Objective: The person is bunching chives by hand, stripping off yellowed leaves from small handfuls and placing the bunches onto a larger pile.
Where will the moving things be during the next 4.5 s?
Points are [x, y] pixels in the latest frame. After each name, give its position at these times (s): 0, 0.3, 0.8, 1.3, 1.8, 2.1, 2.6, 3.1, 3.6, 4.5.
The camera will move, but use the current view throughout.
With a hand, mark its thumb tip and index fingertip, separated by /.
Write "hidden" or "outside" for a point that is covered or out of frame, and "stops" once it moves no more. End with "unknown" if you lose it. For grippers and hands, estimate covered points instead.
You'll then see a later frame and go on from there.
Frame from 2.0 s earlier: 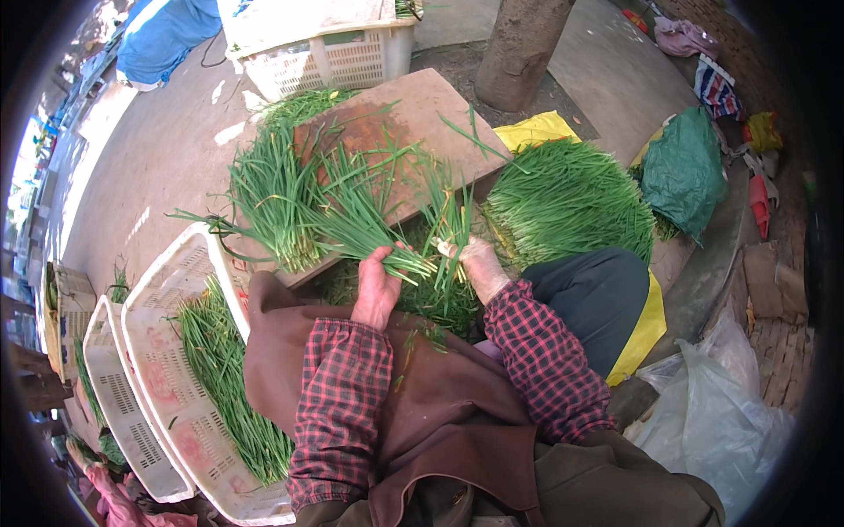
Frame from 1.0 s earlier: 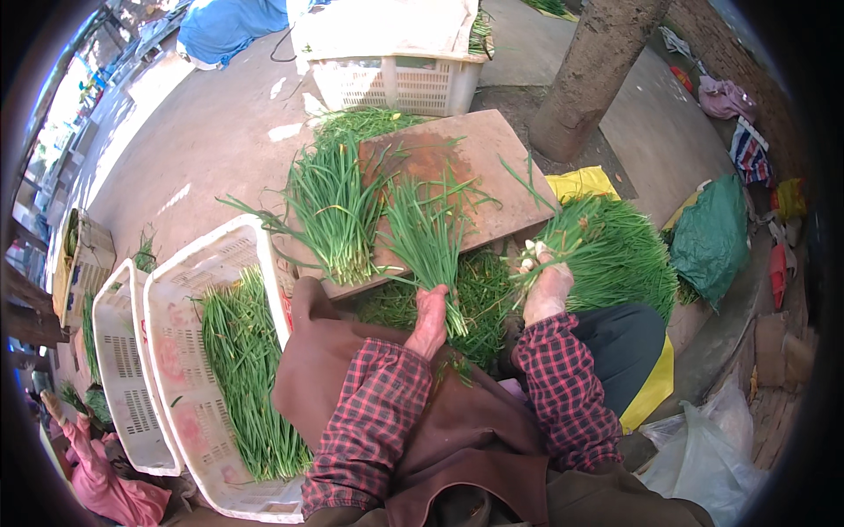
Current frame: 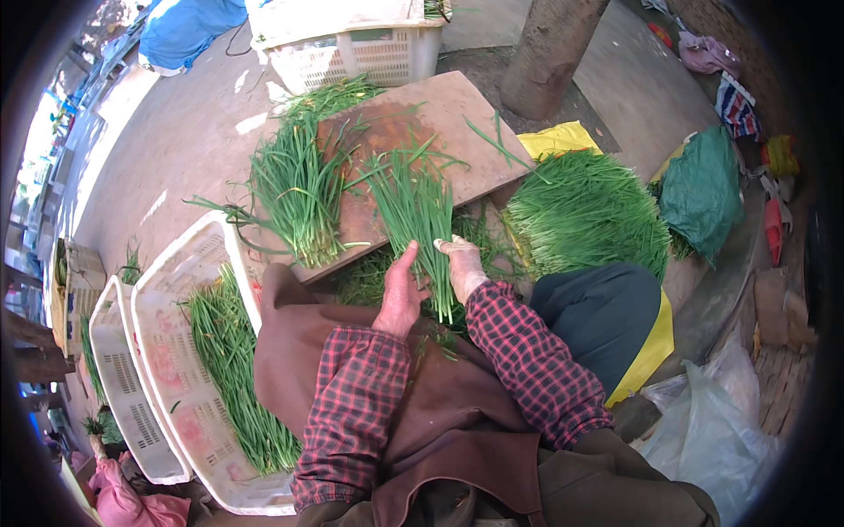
bunch of green chives: [418, 224] [421, 224] [425, 225] [422, 221] [424, 227] [421, 226] [416, 217] [411, 219] [452, 204] [410, 142]
left hand: [414, 244]/[421, 253] [400, 239]/[407, 249] [406, 243]/[417, 245] [420, 246]/[417, 242] [411, 245]/[416, 248] [405, 247]/[409, 250] [418, 253]/[421, 251] [430, 251]/[422, 244] [434, 264]/[425, 253] [442, 160]/[416, 117]
right hand: [435, 239]/[436, 235] [435, 240]/[434, 233] [450, 231]/[445, 228] [428, 261]/[431, 251] [445, 274]/[442, 265] [463, 263]/[460, 251] [430, 258]/[433, 251] [425, 274]/[428, 266] [416, 232]/[421, 228] [394, 191]/[398, 170]

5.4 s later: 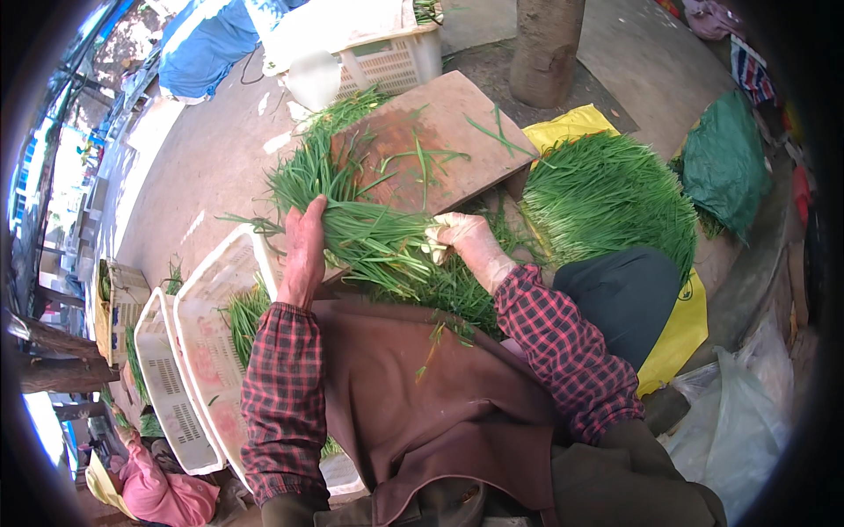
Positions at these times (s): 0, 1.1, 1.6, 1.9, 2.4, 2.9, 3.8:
bunch of green chives: [369, 240] [348, 245] [333, 250] [332, 251] [341, 262] stops
left hand: [320, 202]/[322, 202] [302, 218]/[290, 207] [291, 217]/[286, 210] [277, 220]/[274, 213] [290, 226]/[292, 222] [288, 227]/[287, 219] [293, 237]/[293, 230]
right hand: [431, 227]/[424, 224] [429, 255]/[426, 259] [415, 246]/[425, 206] [474, 236]/[471, 239] [425, 260]/[417, 250] [442, 250]/[436, 248] [440, 263]/[439, 266]

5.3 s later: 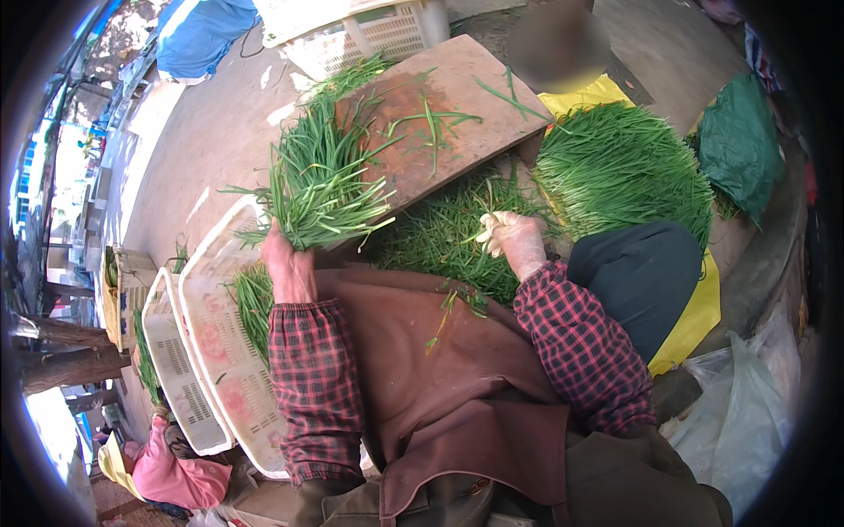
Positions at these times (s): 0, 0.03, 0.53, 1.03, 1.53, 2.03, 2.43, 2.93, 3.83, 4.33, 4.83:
bunch of green chives: [316, 211] [318, 210] [324, 225] [331, 242] [335, 239] [332, 257] [333, 258] [334, 253] [325, 256] [325, 253] [363, 227]
left hand: [274, 215]/[287, 203] [274, 215]/[286, 204] [279, 207]/[290, 205] [282, 193]/[293, 202] [280, 190]/[292, 199] [264, 200]/[278, 217] [270, 199]/[284, 218] [278, 189]/[294, 211] [260, 190]/[274, 211] [252, 196]/[267, 213] [334, 167]/[347, 193]
right hand: [481, 220]/[479, 219] [472, 229]/[474, 217] [442, 232]/[427, 235] [410, 231]/[406, 209] [400, 265]/[397, 245] [445, 235]/[445, 217] [430, 244]/[425, 246] [398, 263]/[394, 243] [459, 222]/[459, 225] [431, 270]/[421, 277] [424, 209]/[417, 168]

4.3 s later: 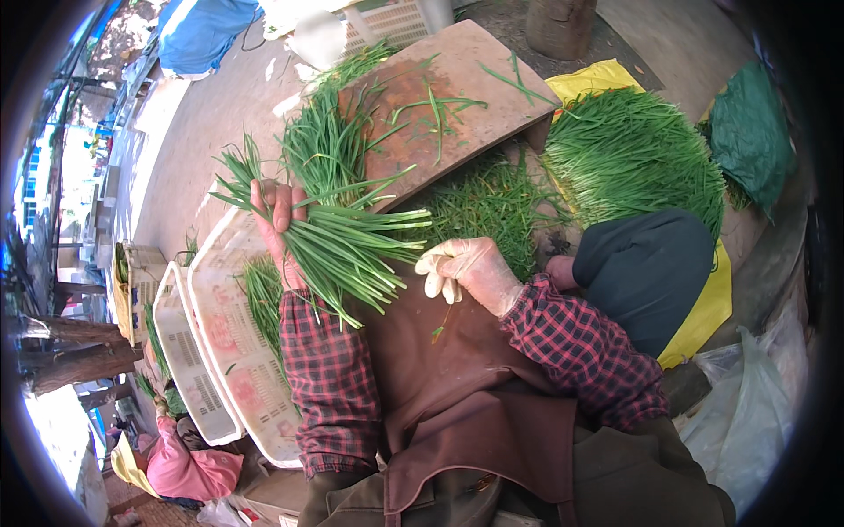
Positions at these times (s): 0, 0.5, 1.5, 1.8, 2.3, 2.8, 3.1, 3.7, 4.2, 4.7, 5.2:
bunch of green chives: [330, 241] [367, 215] [447, 197] [443, 214] [410, 209] [417, 213] [394, 213] [415, 217] [421, 218] [426, 210] [430, 209]
left hand: [255, 185]/[270, 202] [336, 154]/[350, 180] [448, 249]/[456, 245] [446, 262]/[459, 256] [442, 256]/[442, 242] [450, 259]/[445, 242] [432, 249]/[431, 244] [452, 261]/[448, 245] [453, 260]/[451, 245] [464, 267]/[457, 256] [468, 269]/[461, 253]
right hand: [438, 257]/[429, 265] [429, 195]/[424, 153] [446, 207]/[424, 210] [438, 229]/[428, 230] [460, 232]/[461, 222] [446, 228]/[444, 228] [484, 220]/[475, 217] [438, 232]/[447, 226] [450, 238]/[454, 234] [439, 204]/[448, 186] [444, 198]/[447, 191]

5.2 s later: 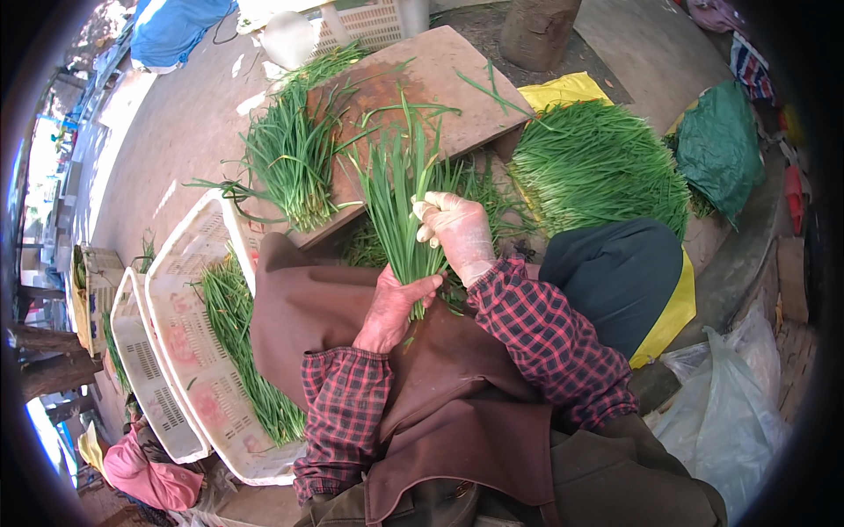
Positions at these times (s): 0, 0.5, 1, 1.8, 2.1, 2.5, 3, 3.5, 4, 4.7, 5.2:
bunch of green chives: [401, 217] [400, 225] [385, 220] [386, 215] [381, 220] [389, 207] [395, 198] [387, 217] stops
left hand: [439, 279]/[432, 263] [422, 265]/[425, 251] [412, 253]/[410, 245] [408, 253]/[417, 244] [412, 250]/[418, 248] [422, 254]/[423, 251] [435, 263]/[430, 259] [407, 250]/[419, 249] [408, 249]/[413, 253] [393, 245]/[413, 252] [409, 251]/[415, 252]
right hand: [417, 206]/[419, 199] [446, 224]/[439, 225] [520, 218]/[511, 206] [455, 212]/[445, 213] [466, 214]/[460, 211] [474, 241]/[478, 242] [396, 193]/[402, 186] [473, 194]/[463, 187] [484, 192]/[472, 184] [480, 222]/[466, 229] [497, 233]/[483, 244]

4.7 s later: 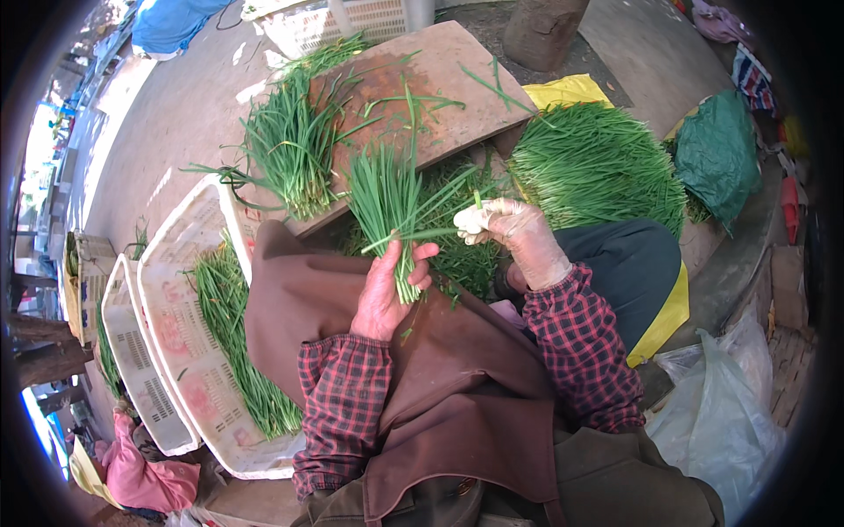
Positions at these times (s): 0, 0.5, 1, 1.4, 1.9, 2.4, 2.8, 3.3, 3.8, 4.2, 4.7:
bunch of green chives: [389, 211] [388, 213] [413, 224] [410, 223] [386, 216] [365, 198] [385, 278] [392, 302] [391, 300] [384, 303] [400, 310]
left hand: [392, 235]/[412, 243] [409, 242]/[414, 243] [419, 248]/[429, 254] [425, 245]/[438, 248] [420, 244]/[420, 244] [360, 282]/[357, 250] [313, 351]/[322, 300] [327, 371]/[339, 321] [330, 378]/[332, 328] [329, 383]/[332, 330] [328, 373]/[338, 324]
right hand: [482, 215]/[468, 221] [499, 225]/[485, 237] [478, 194]/[464, 195] [465, 169]/[456, 166] [498, 196]/[486, 194] [467, 241]/[463, 228] [517, 220]/[511, 210] [434, 309]/[431, 288] [458, 281]/[452, 275] [424, 308]/[428, 290] [463, 252]/[461, 258]

